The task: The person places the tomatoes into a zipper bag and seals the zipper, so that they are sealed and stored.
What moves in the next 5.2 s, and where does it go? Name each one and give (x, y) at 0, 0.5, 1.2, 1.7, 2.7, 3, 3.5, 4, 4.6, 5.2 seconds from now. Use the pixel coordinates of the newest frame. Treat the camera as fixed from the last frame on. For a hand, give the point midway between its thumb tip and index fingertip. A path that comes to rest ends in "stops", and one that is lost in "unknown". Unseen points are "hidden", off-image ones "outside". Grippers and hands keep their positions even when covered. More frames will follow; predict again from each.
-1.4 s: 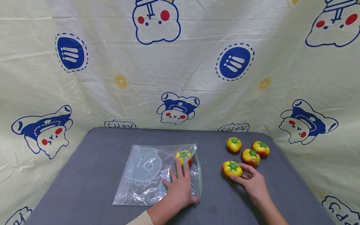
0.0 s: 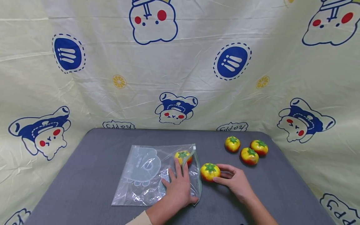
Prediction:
yellow-red tomato: (210, 172) (205, 172) (199, 171) (197, 170) (194, 167) (193, 166) (191, 164) (189, 163) (185, 163) (184, 164)
yellow-red tomato: (183, 159) (183, 159) (183, 159) (183, 159) (180, 157) (179, 156) (176, 154) (174, 154) (171, 154) (169, 154)
right hand: (220, 169) (215, 169) (209, 168) (206, 168) (204, 165) (203, 164) (201, 163) stops

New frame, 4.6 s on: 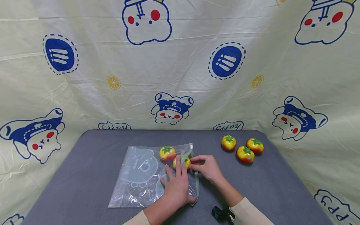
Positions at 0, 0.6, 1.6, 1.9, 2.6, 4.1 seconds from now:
right hand: (195, 162) (195, 162) (208, 159) (214, 159) (230, 154) (252, 150)

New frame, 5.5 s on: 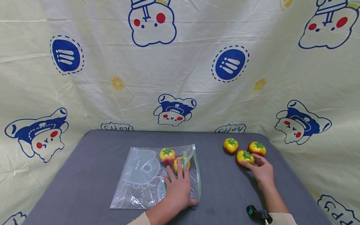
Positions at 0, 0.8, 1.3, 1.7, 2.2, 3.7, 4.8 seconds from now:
yellow-red tomato: (245, 159) (242, 161) (237, 164) (232, 166) (226, 170) (213, 170) (203, 172)
right hand: (251, 157) (248, 158) (244, 162) (239, 164) (233, 168) (221, 168) (212, 170)

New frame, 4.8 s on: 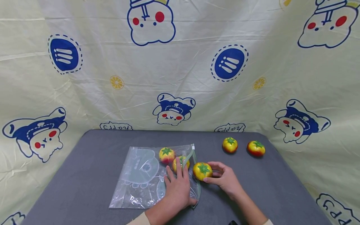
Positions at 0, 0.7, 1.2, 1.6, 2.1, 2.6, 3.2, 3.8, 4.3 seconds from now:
yellow-red tomato: (181, 164) (180, 164) (179, 164) (177, 165) (176, 164) (173, 165) (170, 166) stops
yellow-red tomato: (202, 171) (198, 170) (197, 169) (195, 169) (193, 168) (191, 168) (188, 167) stops
yellow-red tomato: (167, 156) (167, 156) (166, 155) (164, 155) (163, 155) (161, 155) (159, 155) stops
right hand: (211, 169) (207, 168) (205, 167) (203, 167) (202, 165) (202, 165) (200, 166) (200, 166) (203, 166)

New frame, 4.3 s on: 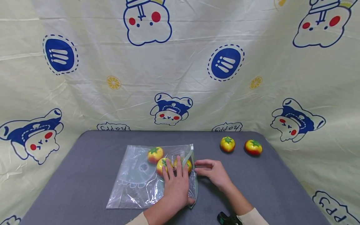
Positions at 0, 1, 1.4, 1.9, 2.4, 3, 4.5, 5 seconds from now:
right hand: (201, 165) (224, 154) (235, 148) (250, 141) (258, 141) (262, 141) (261, 144) (260, 145)

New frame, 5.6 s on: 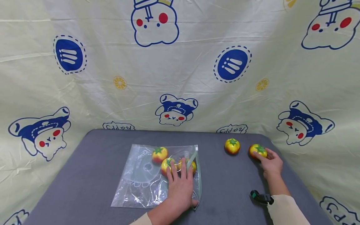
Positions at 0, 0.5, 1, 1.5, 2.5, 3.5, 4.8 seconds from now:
yellow-red tomato: (258, 152) (254, 154) (251, 157) (246, 160) (234, 164) (219, 170) (207, 173)
right hand: (265, 149) (260, 151) (257, 154) (251, 157) (239, 161) (226, 166) (214, 170)

